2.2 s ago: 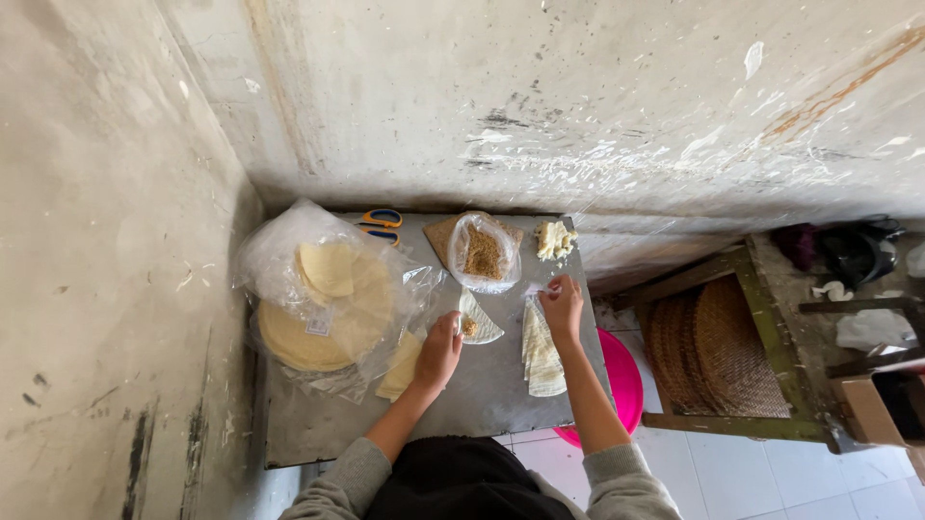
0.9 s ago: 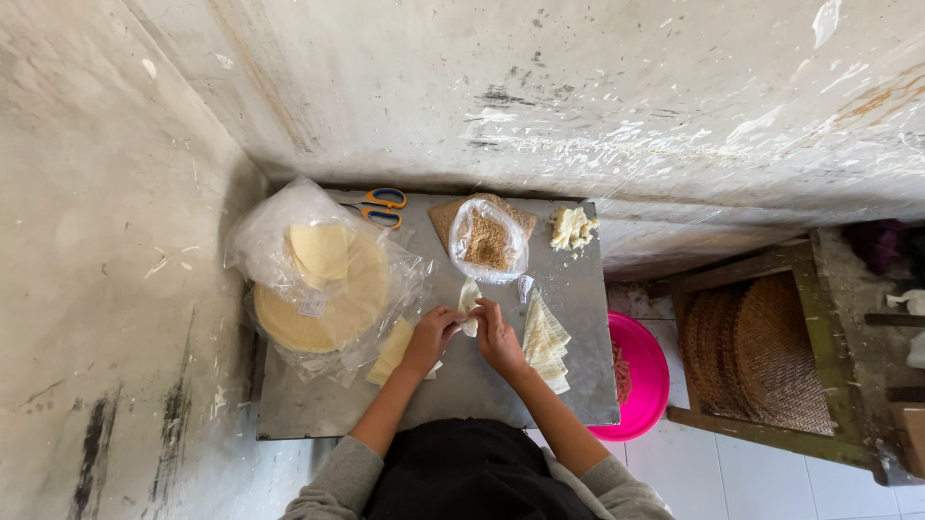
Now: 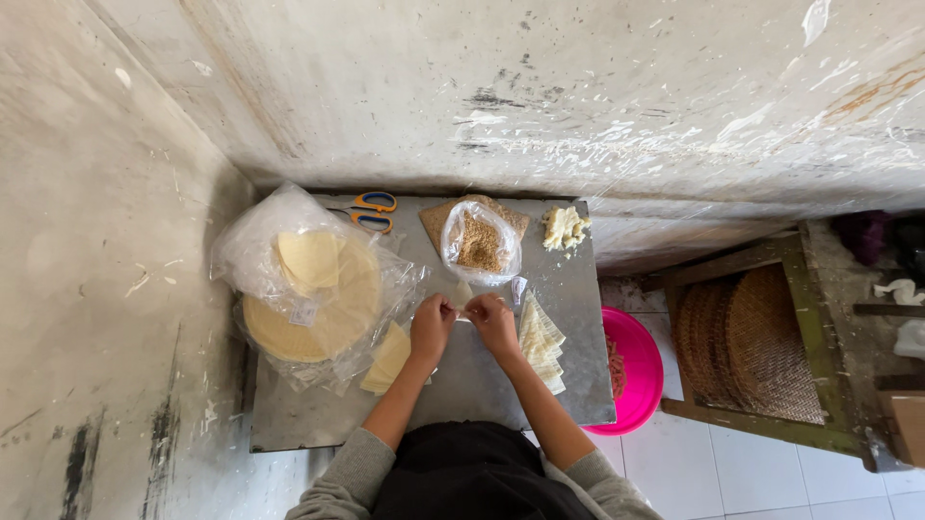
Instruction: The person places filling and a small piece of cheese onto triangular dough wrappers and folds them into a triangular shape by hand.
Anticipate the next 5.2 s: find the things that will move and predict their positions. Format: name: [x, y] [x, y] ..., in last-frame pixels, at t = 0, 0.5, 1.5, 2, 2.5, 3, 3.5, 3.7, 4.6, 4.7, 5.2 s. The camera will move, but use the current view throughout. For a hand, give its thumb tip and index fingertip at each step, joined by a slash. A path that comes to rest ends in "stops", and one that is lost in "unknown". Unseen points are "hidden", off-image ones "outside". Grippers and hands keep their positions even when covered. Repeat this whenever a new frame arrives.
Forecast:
triangular dough wrapper: [461, 299] [463, 303] [467, 324] [467, 309] [476, 313] hidden hidden hidden hidden hidden hidden
triangular dough wrapper: hidden hidden hidden hidden hidden [541, 350] [473, 351] [473, 351] [470, 320] stops
small white plastic scoop: [519, 289] [519, 289] [519, 289] [519, 289] [519, 289] [519, 289] [519, 289] [523, 284] [479, 248] [477, 249] [486, 247]
left hand: [458, 313]/[448, 310] [456, 319]/[452, 314] [459, 329]/[452, 326] [445, 320]/[434, 306] [498, 362]/[491, 352] [534, 396]/[540, 388] [460, 365]/[455, 353] [459, 352]/[451, 333] [457, 322]/[452, 300] [458, 323]/[453, 300] [462, 330]/[453, 303]
right hand: [468, 313]/[474, 306] [468, 317]/[469, 311] [472, 328]/[473, 324] [486, 320]/[479, 287] [487, 320]/[483, 302] [653, 350]/[658, 345] [528, 301]/[533, 290] [521, 299]/[524, 284] [485, 252]/[488, 247] [484, 253]/[488, 246] [495, 254]/[496, 248]

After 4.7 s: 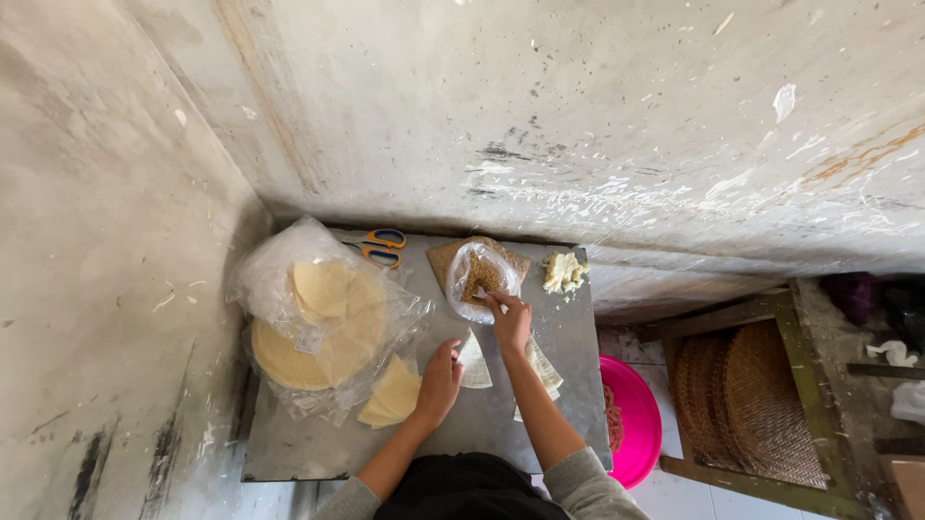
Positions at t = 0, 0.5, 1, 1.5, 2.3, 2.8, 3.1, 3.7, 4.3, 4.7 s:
small white plastic scoop: [481, 293] [490, 292] [512, 328] [479, 371] [503, 343] stops
left hand: [460, 365]/[456, 341] [463, 372]/[456, 344] [465, 375]/[457, 350] [461, 380]/[456, 351] [468, 384]/[458, 361] [468, 388]/[463, 365] [467, 384]/[467, 375] [467, 368]/[464, 366] stops
right hand: [488, 297]/[492, 291] [498, 299]/[499, 293] [522, 336]/[520, 330] [498, 378]/[489, 369] [492, 373]/[504, 365] [480, 384]/[485, 373] [478, 393]/[485, 376] [483, 373]/[483, 367] [482, 369]/[486, 362] [480, 372]/[479, 366]

